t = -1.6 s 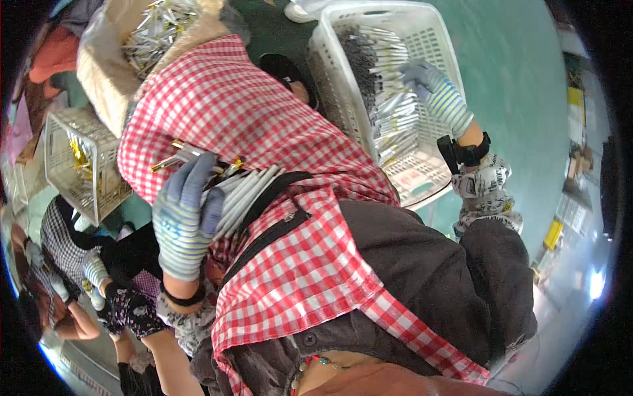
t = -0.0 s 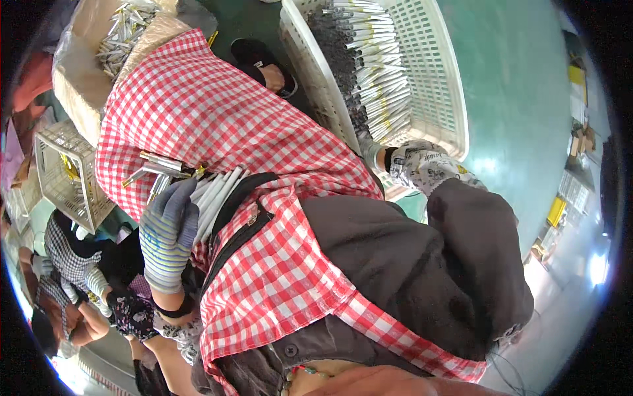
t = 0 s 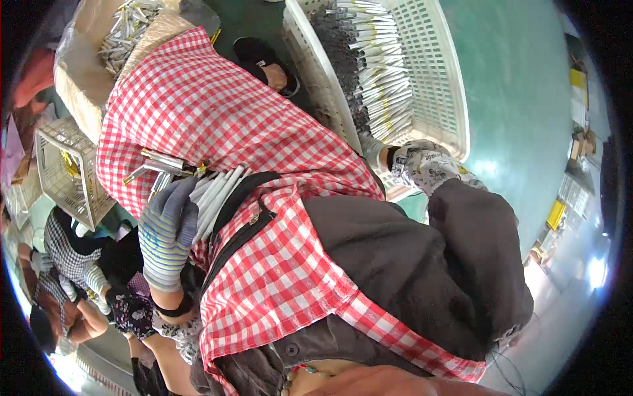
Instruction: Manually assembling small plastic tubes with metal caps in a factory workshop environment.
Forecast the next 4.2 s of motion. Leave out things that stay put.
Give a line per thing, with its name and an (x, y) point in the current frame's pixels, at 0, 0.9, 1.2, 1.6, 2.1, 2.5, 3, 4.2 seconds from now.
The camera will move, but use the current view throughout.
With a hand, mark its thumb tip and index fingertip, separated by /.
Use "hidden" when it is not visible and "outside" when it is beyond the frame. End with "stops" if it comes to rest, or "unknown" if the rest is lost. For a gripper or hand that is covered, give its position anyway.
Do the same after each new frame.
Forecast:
white tube: hidden hidden hidden hidden (174, 254) (183, 240) (202, 234) (236, 175)
silver cap with gold tip: hidden hidden hidden (148, 225) (165, 245) (183, 243) hidden (221, 197)
left hand: (189, 205)/(189, 180) (160, 198)/(155, 178) (163, 197)/(162, 184) (146, 235)/(128, 220) (168, 254)/(155, 235) (188, 253)/(174, 236) (199, 257)/(179, 238) (213, 225)/(199, 197)
right hand: (378, 137)/(374, 128) (231, 193)/(222, 182) (215, 220)/(209, 212) (227, 224)/(213, 210) (177, 262)/(178, 255) (181, 248)/(181, 255) (226, 230)/(190, 228) (261, 157)/(249, 147)

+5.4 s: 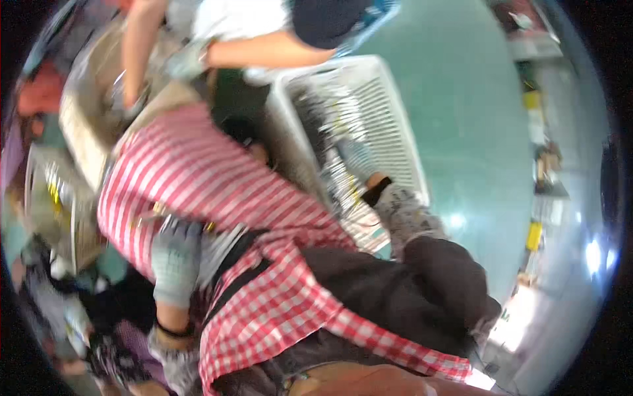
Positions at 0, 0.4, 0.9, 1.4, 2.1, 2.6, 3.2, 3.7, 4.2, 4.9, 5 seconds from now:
silver cap with gold tip: (202, 240) (202, 240) (186, 247) (192, 240) (198, 224) (205, 242) hidden hidden hidden hidden hidden
left hand: (194, 239)/(193, 226) (198, 264)/(195, 248) (170, 287)/(163, 269) (171, 284)/(165, 272) (176, 274)/(168, 258) (186, 268)/(181, 251) (206, 269)/(203, 257) (175, 245)/(173, 219) (163, 259)/(157, 241) (163, 260)/(155, 236) (158, 262)/(148, 239)
right hand: (339, 150)/(338, 146) (225, 213)/(210, 208) (198, 242)/(190, 236) (202, 245)/(191, 236) (199, 240)/(184, 224) (229, 235)/(211, 224) (230, 261)/(228, 249) (356, 156)/(350, 159) (364, 182)/(363, 189) (204, 247)/(194, 237) (197, 253)/(190, 244)

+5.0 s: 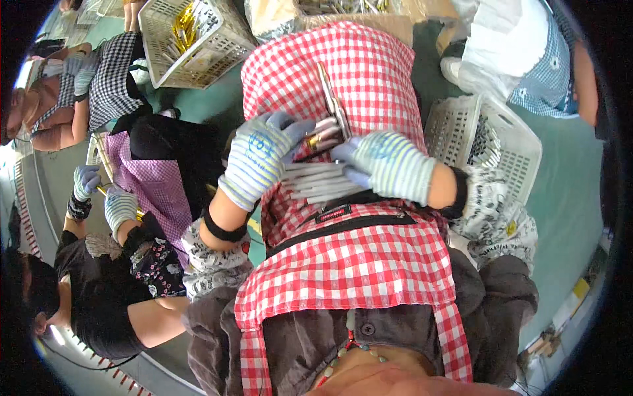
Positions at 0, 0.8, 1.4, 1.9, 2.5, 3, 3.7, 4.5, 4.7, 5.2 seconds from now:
white tube: hidden (417, 173) (421, 193) (364, 159) (354, 176) (364, 170) (348, 218) (362, 219) (359, 209) (374, 207)
silver cap with gold tip: hidden hidden hidden hidden hidden hidden (310, 218) (324, 215) (306, 206) (335, 205)
left hand: (293, 148)/(308, 121) (263, 162)/(270, 143) (330, 214)/(343, 196) (310, 214)/(312, 204) (301, 231)/(304, 211) (301, 225)/(304, 205) (329, 240)/(342, 204) (317, 239)/(336, 180) (288, 231)/(295, 201) (305, 213)/(312, 192)
right hand: (349, 170)/(345, 158) (372, 202)/(360, 187) (372, 238)/(350, 231) (590, 107)/(564, 53) unknown

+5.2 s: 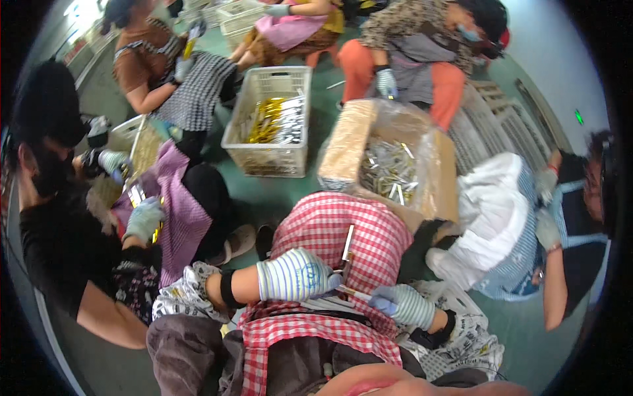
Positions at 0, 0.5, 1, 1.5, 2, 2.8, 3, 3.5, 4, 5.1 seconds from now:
white tube: hidden hidden hidden hidden hidden hidden hidden (326, 277) (392, 257) (363, 304)
silver cap with gold tip: hidden hidden hidden hidden hidden hidden hidden (301, 236) (327, 240) (334, 297)
left hand: (324, 288)/(334, 277) (333, 265)/(351, 251) (358, 300)/(370, 287) (344, 303)/(357, 288) (365, 175)/(379, 144) (342, 266)/(348, 262) (342, 263)/(345, 256) (302, 240)/(308, 234) (321, 248)/(324, 245) (326, 301)/(334, 289)
right hand: (372, 304)/(372, 304) (441, 314)/(445, 306) (378, 358)/(381, 359) (382, 360)/(387, 362) (426, 373)/(430, 370) (333, 293)/(335, 285) (341, 292)/(341, 284) (338, 291)/(337, 283) (391, 255)/(375, 256) (371, 313)/(376, 303)

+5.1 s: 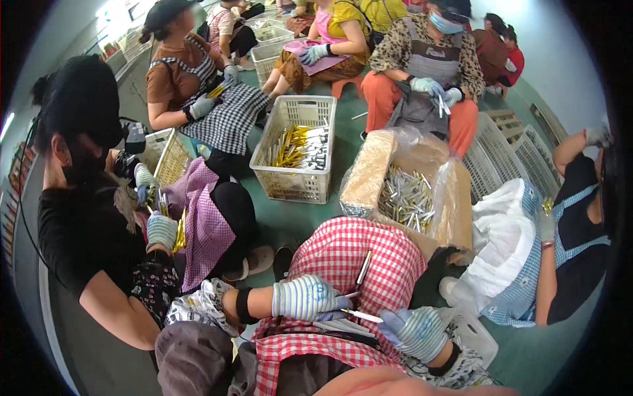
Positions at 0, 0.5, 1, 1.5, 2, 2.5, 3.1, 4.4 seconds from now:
silver cap with gold tip: (364, 267) (364, 267) (364, 267) (363, 262) (362, 256) (359, 259) hidden (344, 268)
left hand: (338, 314)/(346, 304) (339, 317)/(347, 308) (372, 338)/(389, 323) (358, 292)/(376, 280) (344, 276)/(350, 270) (350, 271)/(358, 272) (360, 279)/(362, 275) (345, 273)/(352, 259)
right hand: (380, 327)/(386, 318) (374, 329)/(377, 325) (376, 339)/(381, 326) (424, 330)/(426, 323) (412, 386)/(413, 384) (394, 395)/(396, 395) (345, 319)/(346, 308) (388, 285)/(389, 279)

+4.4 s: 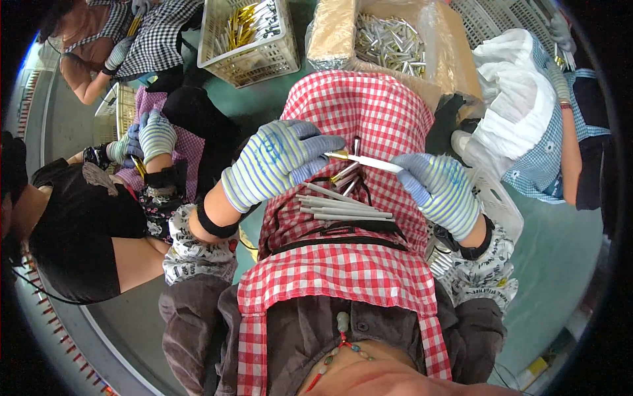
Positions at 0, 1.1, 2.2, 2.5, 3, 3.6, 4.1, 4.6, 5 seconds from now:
silver cap with gold tip: hidden hidden hidden (359, 214) (330, 166) (282, 162) (277, 152) (286, 157) (325, 172)
white tube: hidden hidden hidden hidden hidden hidden (347, 183) (363, 193) (402, 208)
left hand: (330, 168)/(339, 142) (365, 230)/(385, 208) (340, 221)/(345, 206) (348, 217)/(357, 202) (311, 183)/(326, 163) (287, 169)/(292, 157) (271, 151)/(284, 143) (291, 159)/(311, 158) (282, 175)/(300, 139)
right hand: (401, 174)/(401, 164) (456, 259)/(459, 253) (457, 221)/(461, 213) (459, 208)/(460, 203) (413, 220)/(414, 206) (352, 208)/(348, 198) (374, 194)/(373, 187) (380, 213)/(388, 211) (420, 224)/(427, 222)

